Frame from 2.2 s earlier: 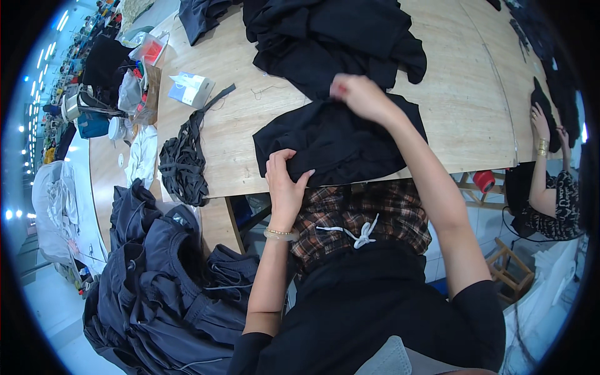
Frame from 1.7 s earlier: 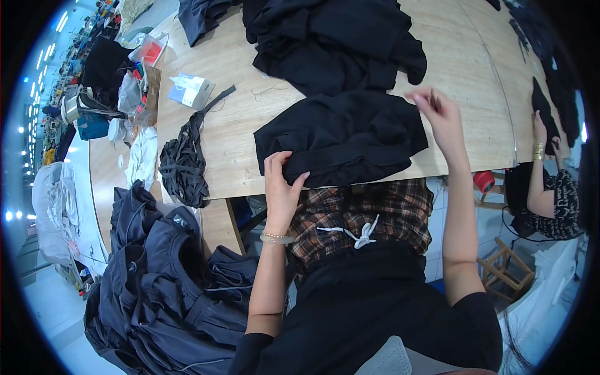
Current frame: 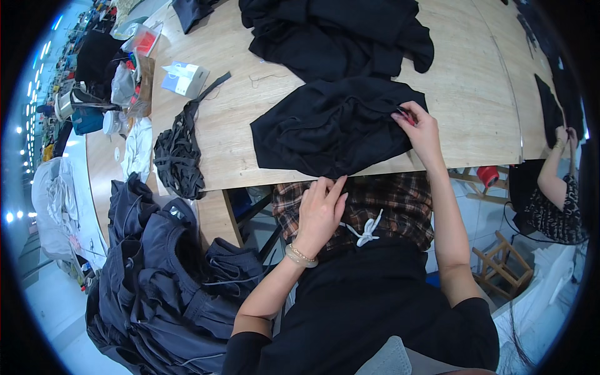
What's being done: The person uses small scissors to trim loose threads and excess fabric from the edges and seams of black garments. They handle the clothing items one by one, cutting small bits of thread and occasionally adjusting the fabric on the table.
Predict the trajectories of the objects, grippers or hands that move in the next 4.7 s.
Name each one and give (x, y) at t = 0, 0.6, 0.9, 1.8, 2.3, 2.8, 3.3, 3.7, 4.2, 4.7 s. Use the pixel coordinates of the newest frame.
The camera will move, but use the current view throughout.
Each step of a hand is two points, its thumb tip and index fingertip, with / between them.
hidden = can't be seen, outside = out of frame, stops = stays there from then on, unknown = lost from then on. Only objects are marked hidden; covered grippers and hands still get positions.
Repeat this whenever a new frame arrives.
black shorts: (337, 128) (344, 126) (343, 127) (344, 131) (310, 26) (291, 114) (322, 122) stops
red-handled thread snips: (406, 116) (437, 123) (425, 123) (413, 109) hidden (407, 35) (420, 126) (405, 132) (414, 129) (415, 136)
left hand: (344, 197)/(345, 178) (265, 158)/(264, 149) (268, 150)/(280, 145) (298, 152)/(292, 142) (103, 65)/(99, 29) (361, 228)/(381, 213) (373, 183)/(379, 172) (367, 146)/(368, 134) (375, 150)/(375, 140) (371, 148)/(369, 140)
right hand: (394, 115)/(400, 112) (422, 120)/(414, 123) (413, 120)/(405, 131) (402, 122)/(411, 119) unknown

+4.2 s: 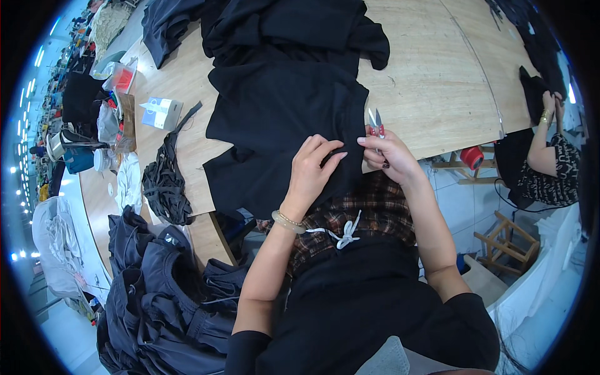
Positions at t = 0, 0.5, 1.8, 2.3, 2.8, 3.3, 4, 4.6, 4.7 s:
black shorts: (286, 139) (287, 140) (287, 139) (287, 138) (287, 139) (291, 139) (289, 142) (298, 120) (295, 121)
red-handled thread snips: (376, 127) (377, 134) (355, 146) (362, 145) (357, 146) (401, 138) (370, 162) (380, 81) (369, 87)
left hand: (341, 155)/(339, 145) (337, 153)/(334, 146) (334, 150)/(337, 148) (334, 149)/(336, 146) (335, 149)/(337, 146) (237, 172)/(226, 158) (218, 219)/(222, 223) (194, 159)/(187, 160) (235, 138)/(228, 133)
right hand: (361, 137)/(367, 137) (373, 138)/(375, 134) (351, 155)/(364, 143) (354, 154)/(368, 146) (353, 154)/(365, 144) (385, 139)/(390, 144) (354, 176)/(361, 174) (362, 87)/(364, 88) (354, 90)/(357, 92)

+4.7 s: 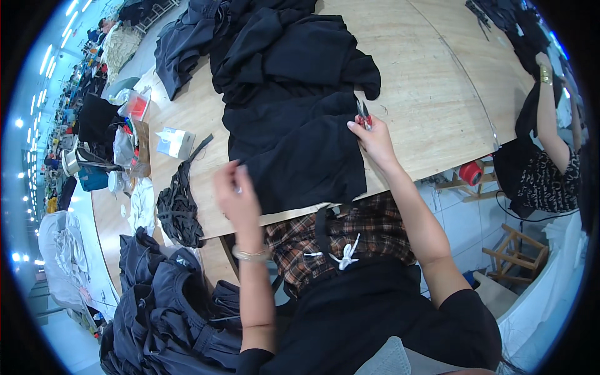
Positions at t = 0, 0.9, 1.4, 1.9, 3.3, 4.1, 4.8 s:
black shorts: (298, 152) (300, 151) (296, 159) (296, 162) (297, 159) (300, 160) (302, 166)
red-handled thread snips: (365, 117) (370, 122) (384, 160) (400, 116) (365, 146) (367, 128) (337, 152)
left hand: (243, 168)/(236, 163) (262, 146)/(277, 155) (234, 210)/(234, 207) (187, 215)/(180, 208) (331, 152)/(329, 150) (279, 149)/(285, 146) (311, 183)/(306, 180)
right hand: (350, 121)/(354, 123) (354, 126)/(358, 128) (369, 165)/(368, 167) (389, 120)/(383, 124) (363, 153)/(376, 144) (360, 140)/(365, 139) (340, 156)/(334, 154)

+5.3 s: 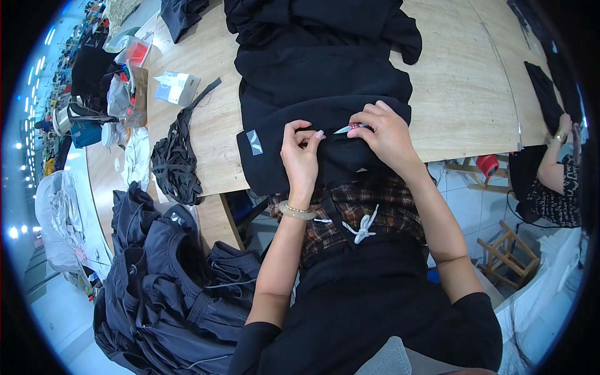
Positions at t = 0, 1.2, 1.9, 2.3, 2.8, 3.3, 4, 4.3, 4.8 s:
red-handled thread snips: (352, 128) (355, 123) (350, 131) (348, 132) (353, 130) (340, 132) (338, 131) (445, 123) (450, 115)
left hand: (319, 130)/(317, 131) (332, 144)/(328, 142) (322, 137)/(314, 129) (321, 137)/(312, 122) (329, 140)/(325, 137) (317, 133)/(314, 138) (298, 129)/(301, 136) (219, 169)/(225, 174) (223, 167)/(224, 165)
right hand: (351, 135)/(356, 124) (356, 128)/(359, 119) (351, 136)/(355, 127) (348, 137)/(353, 129) (355, 135)/(360, 127) (338, 135)/(345, 130) (338, 133)/(345, 127) (427, 108)/(439, 125) (429, 108)/(428, 120)

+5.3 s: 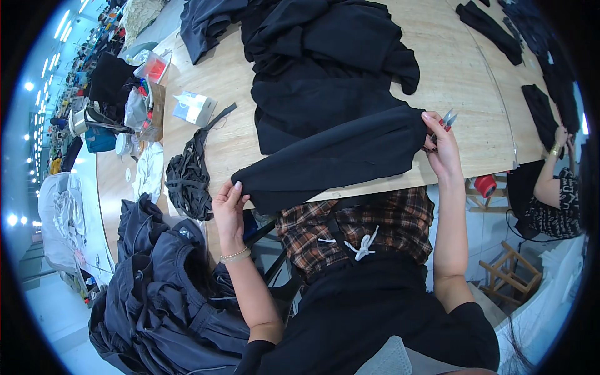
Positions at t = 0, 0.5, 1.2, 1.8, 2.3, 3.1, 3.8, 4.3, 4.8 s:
black shorts: (330, 142) (328, 131) (328, 130) (333, 144) (336, 136) (334, 140) (335, 142) (335, 141) (333, 134)
red-handled thread snips: (447, 122) (340, 151) (401, 104) (384, 139) (367, 171) (370, 171) (347, 179) (343, 173) (344, 172)
left hand: (240, 183)/(240, 176) (308, 187)/(307, 162) (308, 179)/(306, 173) (283, 164)/(285, 163) (334, 188)/(311, 150) (313, 172)/(300, 151) (313, 173)/(293, 147) (315, 172)/(295, 148) (302, 173)/(285, 152)
right hand: (426, 114)/(426, 120) (315, 163)/(312, 151) (364, 104)/(367, 113) (361, 238)/(359, 228) (338, 174)/(341, 164) (334, 179)/(341, 184) (351, 184)/(345, 191) (347, 179)/(340, 186) (322, 182)/(316, 155)

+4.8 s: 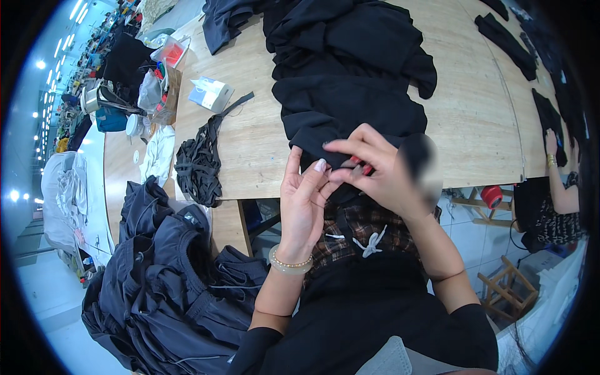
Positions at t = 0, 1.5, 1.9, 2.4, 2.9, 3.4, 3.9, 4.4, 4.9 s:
red-handled thread snips: (360, 166) (334, 144) (333, 130) (316, 157) (314, 158) (324, 145) (365, 140) (372, 123) (379, 116)
left hand: (318, 164)/(301, 144) (313, 169)/(309, 161) (289, 159)/(295, 159) (287, 157)/(293, 158) (288, 157)/(292, 158) (280, 155)/(285, 157) (318, 166)/(326, 171) (327, 149)/(325, 134) (331, 142)/(345, 146)
right hand: (337, 175)/(334, 147) (315, 150)/(322, 144) (328, 143)/(338, 129) (315, 164)/(327, 153) (313, 165)/(324, 154) (317, 159)/(328, 145) (353, 144)/(355, 145) (361, 129)/(364, 135) (363, 125)/(367, 121)

